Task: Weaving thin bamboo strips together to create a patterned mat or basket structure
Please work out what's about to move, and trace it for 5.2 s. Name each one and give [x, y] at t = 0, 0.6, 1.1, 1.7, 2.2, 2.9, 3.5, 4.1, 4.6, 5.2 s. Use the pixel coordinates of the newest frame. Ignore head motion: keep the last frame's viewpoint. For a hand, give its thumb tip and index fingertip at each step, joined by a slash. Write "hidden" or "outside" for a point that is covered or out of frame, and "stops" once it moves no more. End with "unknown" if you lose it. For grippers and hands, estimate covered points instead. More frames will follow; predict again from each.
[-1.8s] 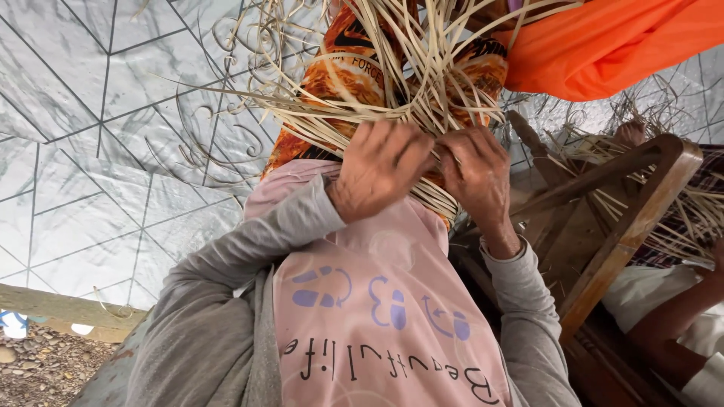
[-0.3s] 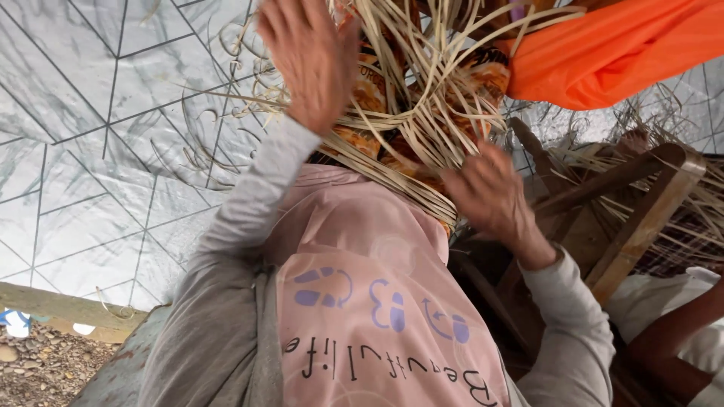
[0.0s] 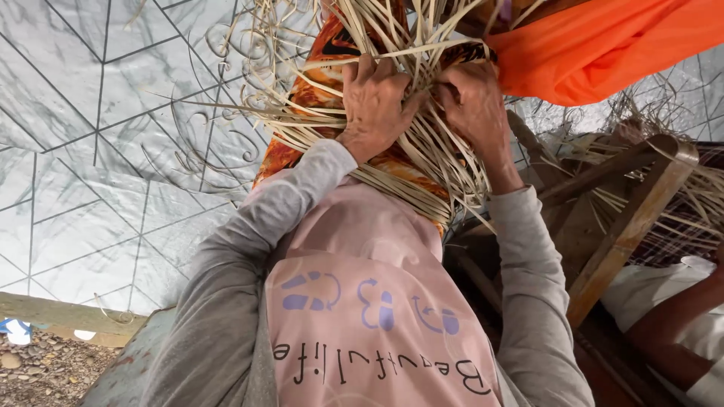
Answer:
partly woven bunch of bamboo strips: [407, 119] [410, 116] [405, 123] [404, 131] [409, 133] [411, 130] [412, 130] [414, 133] [414, 137] [426, 124]
left hand: [423, 95]/[404, 87] [396, 95]/[392, 96] [396, 92]/[397, 96] [399, 92]/[396, 94] [407, 96]/[405, 89] [412, 103]/[406, 104] [413, 96]/[407, 99] [414, 92]/[409, 92] [415, 92]/[413, 84] [411, 105]/[421, 80]
right hand: [443, 87]/[440, 82] [487, 31]/[495, 35] [415, 94]/[418, 83] [412, 120]/[418, 121] [426, 116]/[425, 115] [436, 97]/[435, 93] [433, 101]/[436, 80] [429, 111]/[432, 102] [430, 112]/[434, 105] [450, 88]/[466, 71]

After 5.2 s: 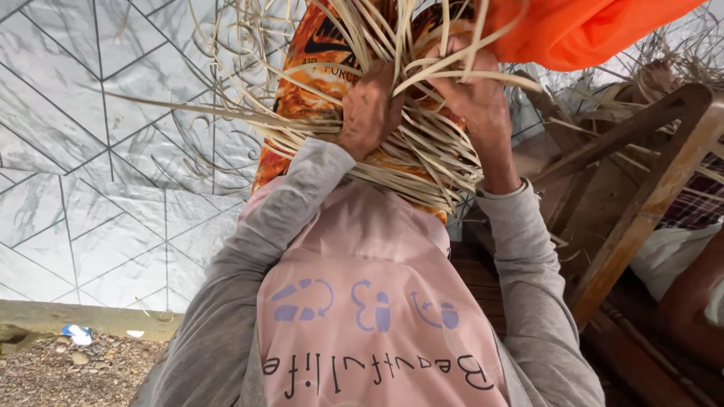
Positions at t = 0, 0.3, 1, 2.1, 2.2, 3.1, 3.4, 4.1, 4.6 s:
partly woven bunch of bamboo strips: [407, 113] [405, 103] [402, 107] [406, 113] [409, 112] [403, 109] [409, 111] [407, 86] [411, 74]
left hand: [393, 93]/[398, 65] [396, 85]/[389, 72] [390, 79]/[381, 76] [385, 77]/[387, 64] [391, 76]/[390, 66] [391, 74]/[385, 64] [395, 68]/[392, 58] [396, 48]/[404, 32] [409, 43]/[410, 38]
right hand: [425, 73]/[440, 51] [414, 67]/[421, 60] [407, 68]/[417, 73] [412, 68]/[432, 78] [414, 69]/[428, 73] [419, 77]/[412, 61] [427, 66]/[431, 60] [430, 50]/[422, 36] [437, 51]/[434, 44]

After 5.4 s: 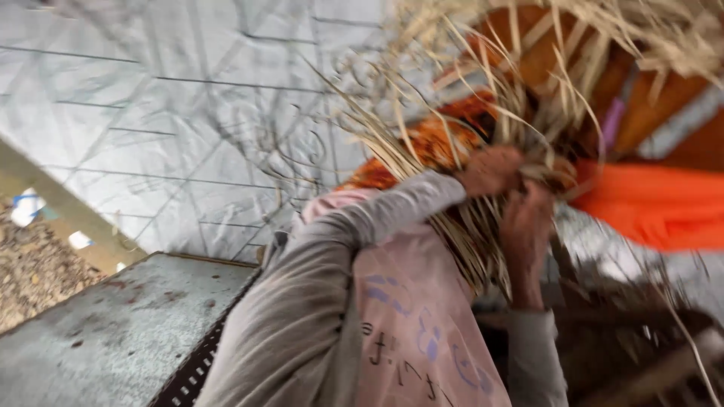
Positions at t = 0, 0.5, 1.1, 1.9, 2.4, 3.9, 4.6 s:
partly woven bunch of bamboo strips: [498, 187] [490, 180] [500, 194] [489, 191] [482, 192] [500, 195] [496, 193]
left hand: [514, 169]/[511, 168] [519, 120]/[517, 122] [516, 177]/[509, 143] [480, 183]/[474, 183] [471, 179]/[473, 176] [482, 191]/[482, 186] [484, 182]/[489, 179]
right hand: [512, 193]/[526, 180] [507, 220]/[515, 196] [527, 271]/[529, 256] [503, 185]/[498, 176] [483, 196]/[484, 198] [526, 192]/[515, 191] [503, 203]/[506, 198]

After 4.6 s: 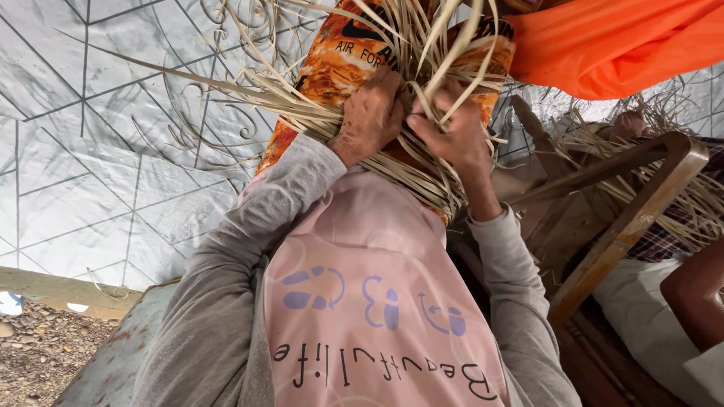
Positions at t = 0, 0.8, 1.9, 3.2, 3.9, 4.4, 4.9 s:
partly woven bunch of bamboo strips: [409, 107] [415, 107] [421, 110] [434, 115] [427, 107] [417, 107] [415, 112]
left hand: [395, 99]/[399, 93] [403, 96]/[403, 92] [405, 93]/[410, 91] [429, 93]/[419, 92] [445, 62]/[444, 57] [412, 29]/[403, 30] unknown
right hand: [418, 118]/[420, 111] [441, 95]/[449, 83] [441, 113]/[434, 106] [467, 190]/[468, 193] [425, 120]/[444, 88] [433, 122]/[446, 93] [371, 156]/[376, 146]

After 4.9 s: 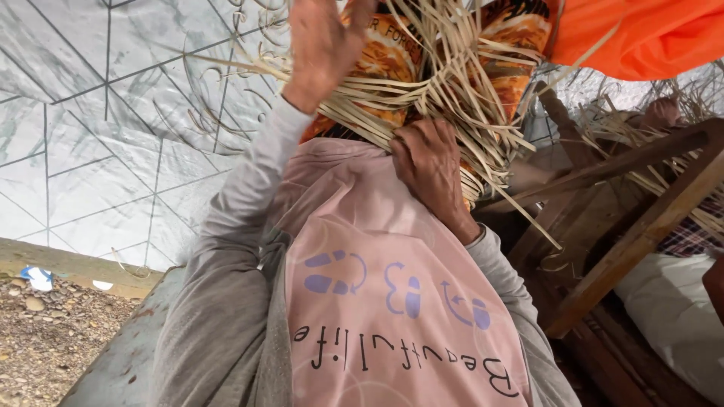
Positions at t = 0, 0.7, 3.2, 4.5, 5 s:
partly woven bunch of bamboo strips: [436, 93] [435, 89] [442, 79] stops
single long bamboo strip: hidden hidden [450, 110] [401, 70] [357, 99]
right hand: [389, 140]/[393, 130] [394, 140]/[398, 137] [555, 153]/[554, 153] [425, 221]/[424, 217] [466, 208]/[464, 204]

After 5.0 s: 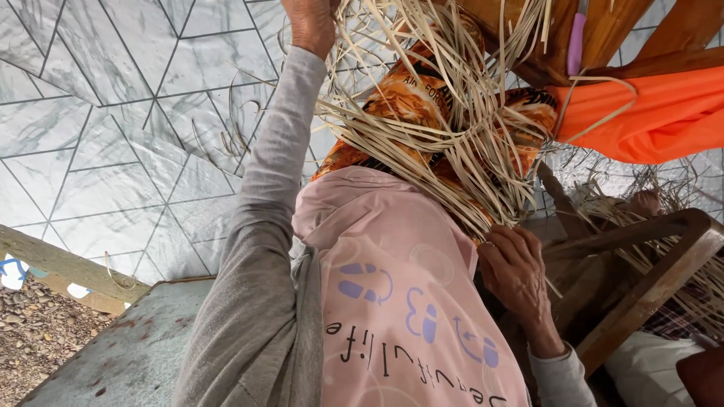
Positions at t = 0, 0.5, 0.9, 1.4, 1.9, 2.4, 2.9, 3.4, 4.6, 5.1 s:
single long bamboo strip: [402, 141] [414, 152] [440, 173] [451, 189] [468, 155] [481, 193] [485, 73] [483, 30] [531, 88] [527, 126]
knife with a purple handle: [580, 20] [580, 20] [580, 20] [580, 20] [580, 20] [580, 20] [580, 20] hidden [524, 98] [527, 169]
right hand: [481, 251]/[481, 247] [517, 301]/[516, 291] [571, 342]/[576, 338] [614, 374]/[620, 362] [496, 221]/[500, 213] [486, 188]/[488, 193] [623, 113]/[649, 95] unknown

